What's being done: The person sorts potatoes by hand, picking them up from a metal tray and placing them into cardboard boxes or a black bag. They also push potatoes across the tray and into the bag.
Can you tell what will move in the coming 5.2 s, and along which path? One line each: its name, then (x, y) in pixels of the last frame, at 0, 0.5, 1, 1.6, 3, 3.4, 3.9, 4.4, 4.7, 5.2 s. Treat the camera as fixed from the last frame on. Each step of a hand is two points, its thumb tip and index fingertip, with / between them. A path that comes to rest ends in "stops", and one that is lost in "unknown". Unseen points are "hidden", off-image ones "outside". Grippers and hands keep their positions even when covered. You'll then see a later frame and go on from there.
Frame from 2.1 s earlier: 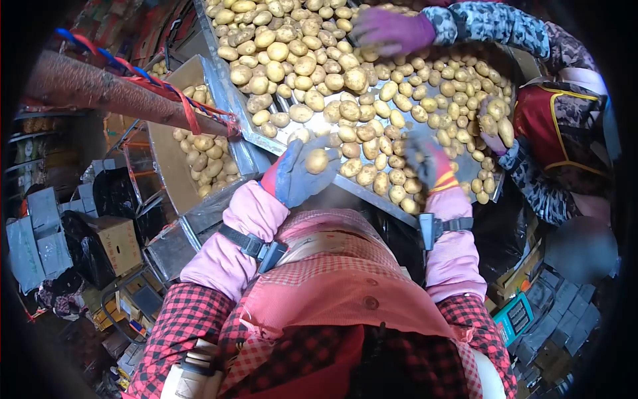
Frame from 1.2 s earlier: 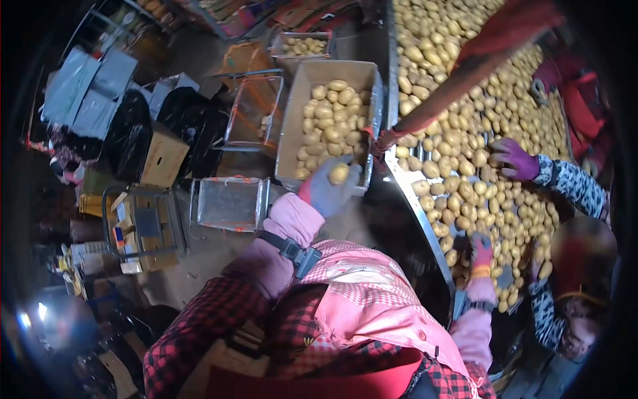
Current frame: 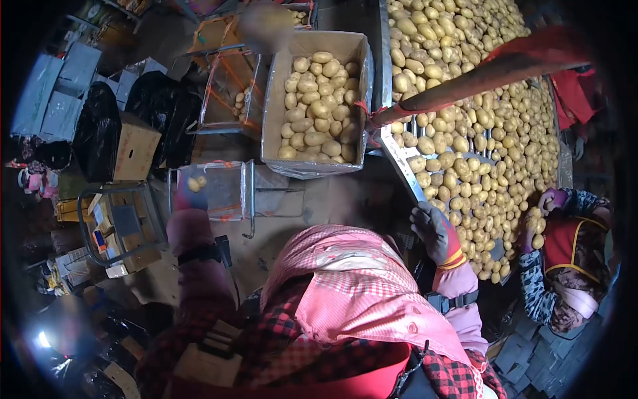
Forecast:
left hand: (189, 168)/(198, 161) (336, 119)/(347, 106) (307, 119)/(302, 104) (374, 161)/(380, 145) (473, 223)/(471, 222) (470, 171)/(468, 173) (460, 215)/(460, 202) (447, 154)/(459, 151) (460, 211)/(477, 189) (444, 174)/(461, 150)
right hand: (438, 210)/(422, 205) (455, 242)/(439, 236) (472, 300)/(462, 292) (469, 279)/(473, 269) (467, 267)/(484, 252) (492, 235)/(505, 230) (466, 257)/(483, 243) (484, 211)/(497, 200) (473, 250)/(487, 242) (500, 239)/(512, 239)

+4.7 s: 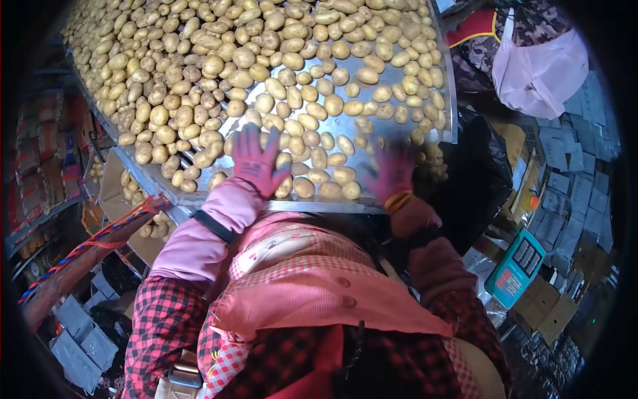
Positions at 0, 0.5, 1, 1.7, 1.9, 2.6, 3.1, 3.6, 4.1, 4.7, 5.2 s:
left hand: (287, 168)/(276, 129) (235, 162)/(219, 127) (316, 179)/(326, 140) (234, 149)/(211, 127) (215, 168)/(186, 159) (213, 170)/(194, 154) (213, 171)/(195, 156) (219, 172)/(202, 156) (307, 151)/(321, 141) (197, 170)/(179, 151) (197, 171)/(181, 156)
right hand: (361, 169)/(372, 141) (395, 111)/(414, 92) (369, 182)/(369, 155) (426, 193)/(437, 177) (402, 190)/(407, 177) (422, 97)/(421, 79) (367, 196)/(381, 181) (368, 161)/(356, 146) (329, 160)/(332, 135) (296, 180)/(285, 150) (260, 19)/(256, 9)

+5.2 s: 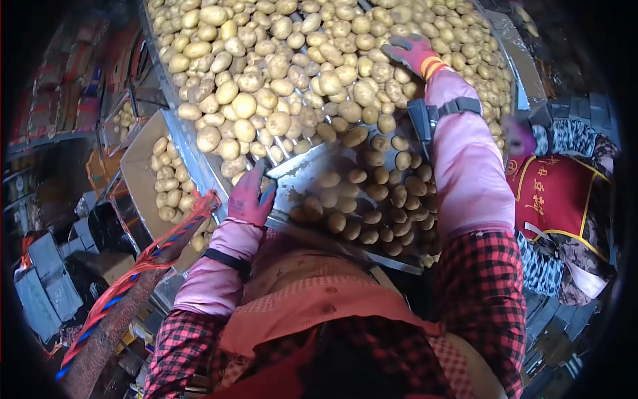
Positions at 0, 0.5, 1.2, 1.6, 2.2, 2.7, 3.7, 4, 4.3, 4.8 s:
brownish potato: hidden hidden hidden hidden hidden hidden (350, 209) (354, 227) (368, 234) (347, 250)
handful of small potatoes: hidden hidden hidden hidden hidden hidden (461, 196) (448, 220) (446, 237) (437, 270)
left hand: (274, 188)/(259, 164) (275, 186)/(261, 161) (272, 185)/(259, 159) (280, 175)/(261, 150) (326, 187)/(333, 179) (323, 183)/(327, 175) (344, 192)/(362, 192) (337, 209)/(366, 208) (374, 222)/(384, 212) (392, 163)/(390, 157)
right hand: (389, 60)/(385, 45) (447, 142)/(462, 127) (379, 208)/(379, 191) (410, 163)/(416, 148) (413, 179)/(421, 159) (410, 129)/(416, 105) (473, 192)/(468, 174) (460, 223)/(455, 196) (434, 232)/(440, 218) (453, 267)/(444, 251)

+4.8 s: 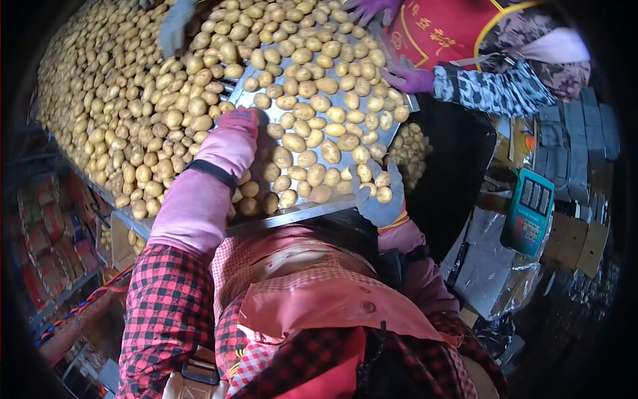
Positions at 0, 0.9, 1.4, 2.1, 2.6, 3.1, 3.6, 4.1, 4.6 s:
brownish potato: (234, 222) (221, 263) (227, 330) hidden hidden hidden hidden hidden hidden
handful of small potatoes: (375, 184) (294, 212) (193, 309) hidden hidden hidden hidden hidden hidden
large yellow potato: hidden (210, 246) (218, 322) (149, 312) hidden hidden hidden hidden hidden
left hand: (251, 129)/(250, 126) (194, 255)/(205, 229) (212, 326)/(216, 316) (150, 314)/(148, 310) (172, 265)/(159, 262) (173, 275)/(159, 273) (255, 199)/(237, 177) (263, 187)/(247, 165) (262, 187)/(250, 165)
right hand: (391, 169)/(368, 160) (295, 198)/(270, 203) (178, 299)/(183, 311) (205, 272)/(208, 277) (307, 272)/(293, 261) (330, 256)/(313, 245) (467, 191)/(460, 178) (416, 144)/(418, 133) (373, 170)/(373, 156)

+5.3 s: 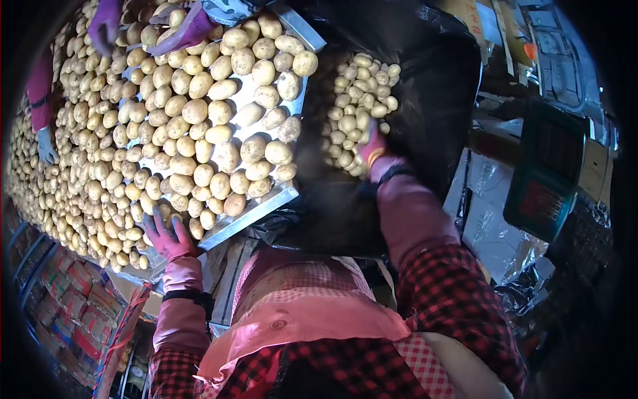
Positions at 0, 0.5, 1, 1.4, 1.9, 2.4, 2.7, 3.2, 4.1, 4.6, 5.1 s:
left hand: (176, 219)/(155, 206) (176, 220)/(155, 207) (175, 219)/(153, 207) (176, 220)/(154, 210) (176, 220)/(155, 208) (176, 222)/(155, 210) (175, 221)/(153, 210) (174, 223)/(152, 213) (172, 225)/(151, 215) (160, 250)/(139, 242) (181, 244)/(161, 230)
right hand: (354, 148)/(362, 123) (320, 139)/(324, 120) (350, 187)/(332, 173) (372, 164)/(367, 148) (340, 167)/(332, 148) (373, 128)/(374, 120) (325, 100)/(323, 71) (313, 123)/(307, 113) (258, 176)/(241, 137) (226, 181)/(208, 146) (191, 187)/(169, 168)

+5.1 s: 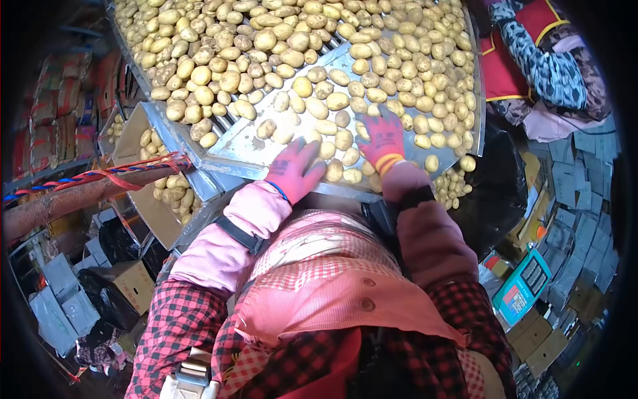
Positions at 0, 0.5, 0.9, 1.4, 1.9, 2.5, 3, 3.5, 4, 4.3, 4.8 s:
pale oval potato: hidden (287, 159) (254, 189) (161, 255) hidden hidden hidden hidden hidden hidden hidden
left hand: (317, 168)/(309, 140) (265, 153)/(284, 142) (227, 185)/(258, 164) (166, 247)/(156, 237) (164, 205)/(186, 197) (289, 139)/(284, 105) (257, 139)/(249, 111) stops
right hand: (357, 141)/(361, 114) (356, 170)/(351, 135) (301, 177)/(288, 148) (320, 162)/(318, 142) (328, 204)/(330, 180) (371, 220)/(383, 200) (415, 110)/(436, 91) (420, 131)/(423, 119) (456, 68)/(470, 71) (450, 76)/(457, 73) (460, 73)/(468, 68)

